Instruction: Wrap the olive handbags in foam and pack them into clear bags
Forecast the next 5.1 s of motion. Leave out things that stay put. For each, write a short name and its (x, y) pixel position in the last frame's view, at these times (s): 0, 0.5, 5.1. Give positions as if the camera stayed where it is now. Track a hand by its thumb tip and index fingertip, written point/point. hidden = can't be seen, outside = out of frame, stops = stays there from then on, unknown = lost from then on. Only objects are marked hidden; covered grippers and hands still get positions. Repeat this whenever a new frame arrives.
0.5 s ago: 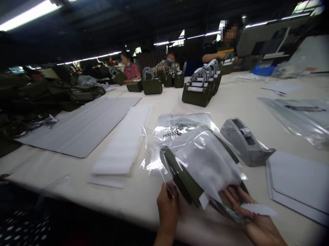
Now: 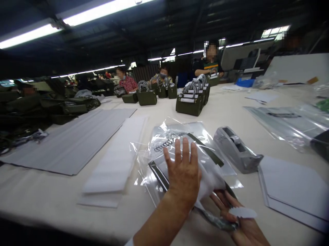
olive handbag wrapped in white foam: (193, 171) (186, 164) (178, 145)
clear plastic bag: (182, 163) (182, 161) (175, 150)
left hand: (199, 166)/(194, 146) (209, 192)/(211, 176) unknown

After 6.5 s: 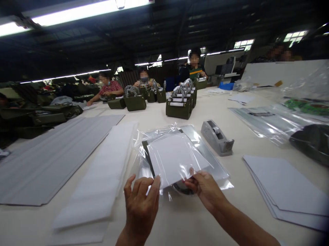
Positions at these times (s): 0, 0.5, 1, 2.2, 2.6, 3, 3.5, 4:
olive handbag wrapped in white foam: (172, 161) (172, 161) (172, 161) (172, 161) (175, 155) (175, 150) stops
clear plastic bag: (171, 161) (168, 157) (171, 157) (171, 157) (172, 159) (174, 155) stops
white and brown cardboard sheet: (175, 157) (171, 145) (172, 145) (172, 145) (174, 145) (174, 139) stops
white and brown cardboard sheet: (285, 184) (285, 184) (289, 182) outside outside (214, 206) (210, 204) (206, 186)
left hand: (155, 185)/(160, 180) (165, 179)/(174, 170) (170, 181)/(173, 169) (233, 230)/(233, 219) (189, 181)/(186, 181) (190, 169)/(185, 169) stops
right hand: (188, 168)/(193, 176) (182, 150)/(183, 156) (256, 169)/(276, 164) (300, 241)/(284, 231) outside/(248, 225) (246, 207)/(242, 200) (242, 199)/(237, 191) (230, 187)/(232, 186)

